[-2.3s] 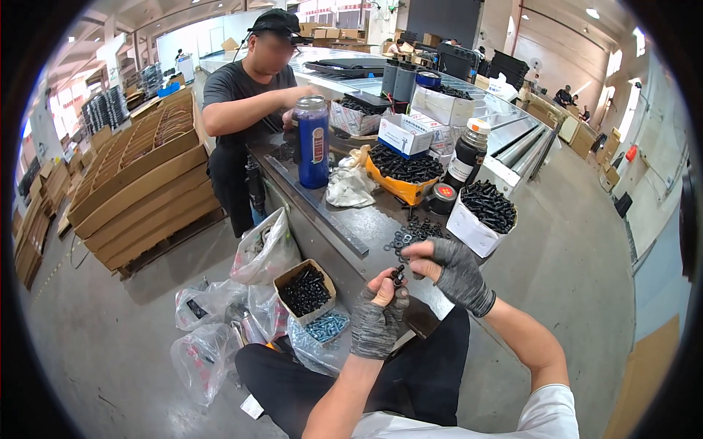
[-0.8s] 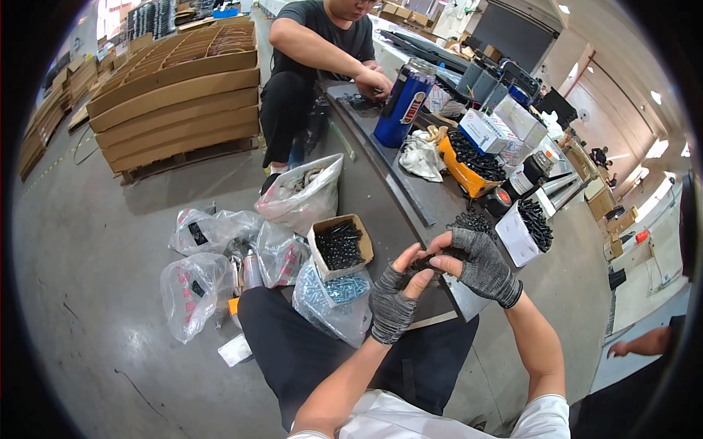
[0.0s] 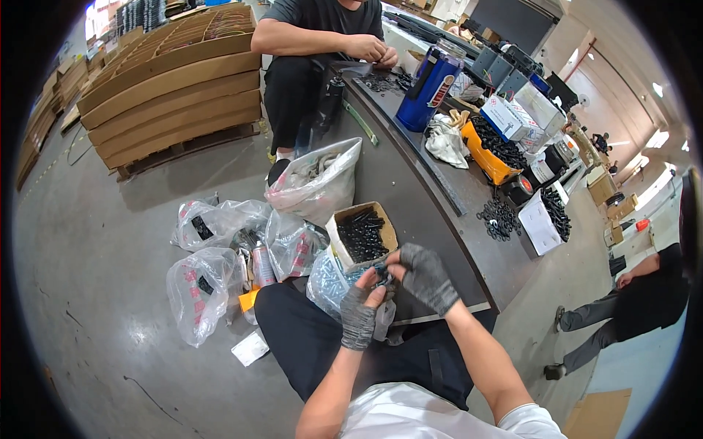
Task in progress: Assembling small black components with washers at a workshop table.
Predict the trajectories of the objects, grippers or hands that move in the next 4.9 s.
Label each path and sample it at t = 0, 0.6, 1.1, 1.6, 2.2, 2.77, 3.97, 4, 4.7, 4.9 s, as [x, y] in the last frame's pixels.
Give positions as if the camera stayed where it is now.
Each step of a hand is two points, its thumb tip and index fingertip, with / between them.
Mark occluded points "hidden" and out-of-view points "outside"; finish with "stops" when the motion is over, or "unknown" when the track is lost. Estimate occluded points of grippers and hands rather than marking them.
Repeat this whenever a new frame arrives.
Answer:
left hand: [381, 289]/[375, 273] [385, 297]/[385, 289] [385, 297]/[386, 290] [385, 298]/[387, 291] [391, 305]/[391, 301] [493, 200]/[493, 190] [475, 186]/[475, 176] [475, 188]/[474, 177] [469, 186]/[472, 183] [454, 191]/[458, 184]
right hand: [393, 267]/[393, 259] [382, 217]/[381, 217] [386, 223]/[382, 219] [382, 224]/[380, 224] [451, 201]/[441, 190] [521, 227]/[522, 221] [524, 265]/[527, 262] [524, 265]/[527, 263] [523, 273]/[527, 269] [528, 273]/[531, 271]

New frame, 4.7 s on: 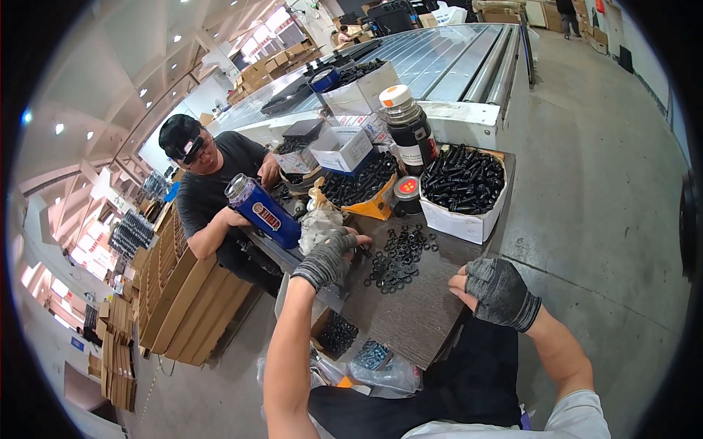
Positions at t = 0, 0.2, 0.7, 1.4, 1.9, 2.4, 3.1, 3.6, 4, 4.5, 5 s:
bunch of black bolts with washers: [361, 251] [362, 253] [345, 252] [391, 294] [390, 295] [391, 292] [392, 287] [392, 293] [394, 288] [392, 288] [385, 279]
left hand: [359, 249]/[363, 240] [357, 260]/[359, 248] [343, 258]/[339, 247] [393, 302]/[391, 292] [393, 298]/[389, 290] [392, 300]/[387, 289] [393, 295]/[390, 286] [399, 294]/[396, 285] [397, 292]/[393, 285] [394, 292]/[391, 285] [382, 284]/[384, 274]
right hand: [456, 292]/[457, 287] [457, 293]/[459, 289] [448, 275]/[447, 268] [422, 274]/[418, 257] [439, 257]/[433, 245] [441, 264]/[429, 256] [443, 273]/[439, 262] [431, 278]/[431, 276] [409, 274]/[407, 272] [404, 279]/[401, 274] [393, 283]/[390, 273]

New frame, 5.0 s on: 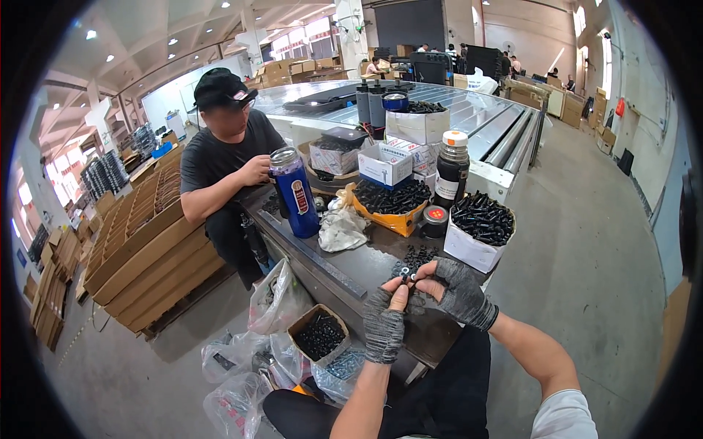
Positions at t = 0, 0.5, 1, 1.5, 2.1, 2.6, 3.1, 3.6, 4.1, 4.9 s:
bunch of black bolts with washers: [409, 282] [417, 290] [405, 289] [395, 290] [408, 285] [415, 289] [406, 287] [404, 286] [407, 288] [398, 284]
left hand: [403, 287]/[403, 279] [413, 289]/[410, 285] [403, 290]/[400, 286] [390, 294]/[387, 282] [405, 289]/[401, 281] [413, 293]/[410, 285] [405, 290]/[400, 280] [402, 290]/[396, 276] stops
right hand: [420, 285]/[418, 276] [419, 275]/[417, 269] [412, 265]/[412, 262] [427, 287]/[426, 277] [429, 277]/[431, 273] [422, 273]/[417, 273] [423, 267]/[418, 260] [430, 286]/[431, 275] [420, 283]/[417, 281] [412, 287]/[411, 279]

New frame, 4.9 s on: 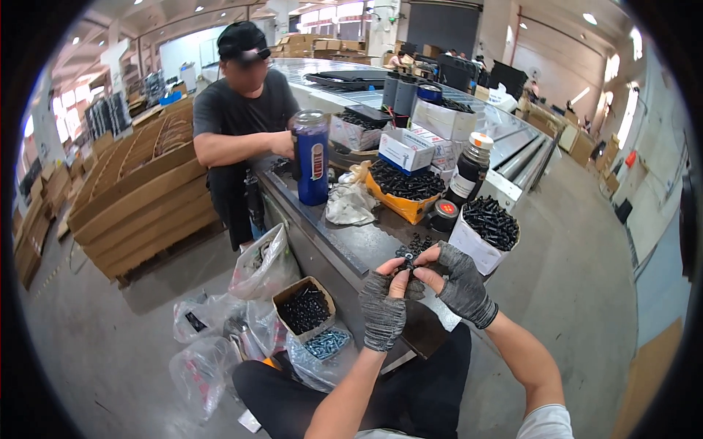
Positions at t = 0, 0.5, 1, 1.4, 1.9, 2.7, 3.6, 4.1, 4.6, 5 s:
bunch of black bolts with washers: [406, 267] [375, 358] [339, 372] [323, 347] [318, 342] [324, 298] hidden hidden hidden hidden
left hand: [403, 271]/[400, 259] [386, 359]/[381, 339] [342, 376]/[342, 368] [329, 357]/[325, 347] [324, 350]/[317, 341] [335, 360]/[337, 354] [337, 368]/[338, 365] [373, 375]/[376, 367] [364, 304]/[369, 295] [393, 276]/[395, 267]
right hand: [420, 272]/[420, 263] [391, 353]/[385, 346] [345, 369]/[342, 362] [327, 345]/[325, 339] [323, 338]/[320, 333] [325, 298]/[327, 298] [353, 246]/[350, 238] [373, 225]/[376, 211] [379, 232]/[375, 225] [377, 244]/[378, 235]

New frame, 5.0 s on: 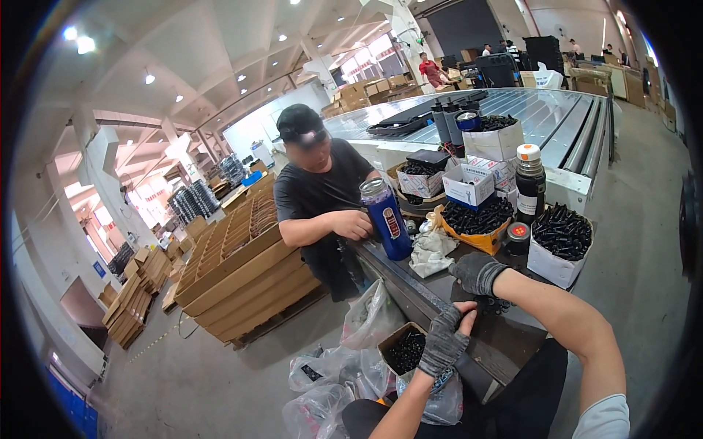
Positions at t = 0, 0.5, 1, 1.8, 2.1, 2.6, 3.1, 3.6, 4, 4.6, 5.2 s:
bunch of black bolts with washers: hidden hidden hidden [456, 270] [461, 267] [462, 310] [481, 338] [480, 332] [480, 331] [477, 301] [474, 299]
left hand: [472, 313]/[474, 304] [468, 307]/[465, 295] [469, 308]/[470, 300] [468, 309]/[469, 301] [468, 309]/[469, 301] [469, 314]/[459, 299] [485, 342]/[481, 333] [478, 337]/[474, 329] [478, 334]/[474, 327] [469, 306]/[468, 299] [467, 301]/[472, 296]
right hand: [461, 283]/[461, 274] [463, 281]/[461, 275] [463, 285]/[462, 274] [460, 278]/[457, 270] [466, 273]/[460, 268] [482, 310]/[475, 302] [510, 318]/[510, 312] [513, 285]/[498, 278] [504, 281]/[499, 278] [489, 293]/[484, 289] [482, 296]/[477, 289]

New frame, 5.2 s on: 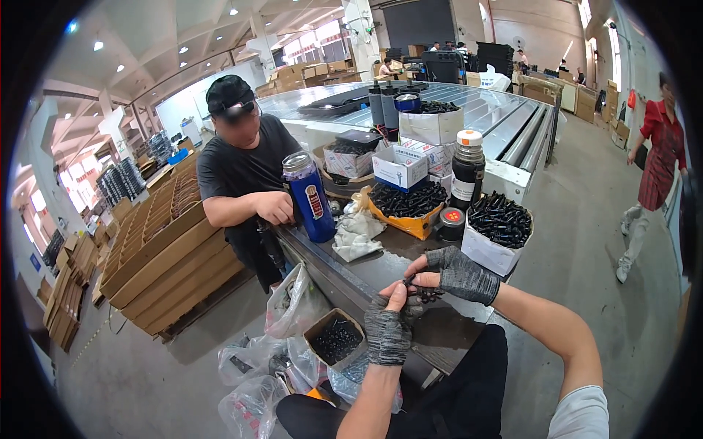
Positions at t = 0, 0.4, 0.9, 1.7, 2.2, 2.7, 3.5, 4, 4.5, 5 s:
bunch of black bolts with washers: [408, 283] [400, 280] [399, 279] [393, 282] [397, 279] [397, 278] [390, 278] [401, 277] [402, 283] [408, 310]
left hand: [399, 285]/[404, 281] [390, 284]/[393, 279] [388, 284]/[391, 279] [383, 287]/[385, 282] [388, 285]/[390, 280] [387, 283]/[389, 279] [383, 284]/[388, 280] [396, 281]/[401, 276] [407, 286]/[402, 271] [416, 318]/[413, 303]
right hand: [417, 280]/[410, 273] [419, 277]/[413, 273] [417, 279]/[413, 274] [423, 288]/[420, 278] [426, 270]/[422, 269] [410, 279]/[406, 275] [398, 268]/[392, 268] [405, 275]/[401, 269] [414, 279]/[408, 274] [424, 312]/[415, 305]

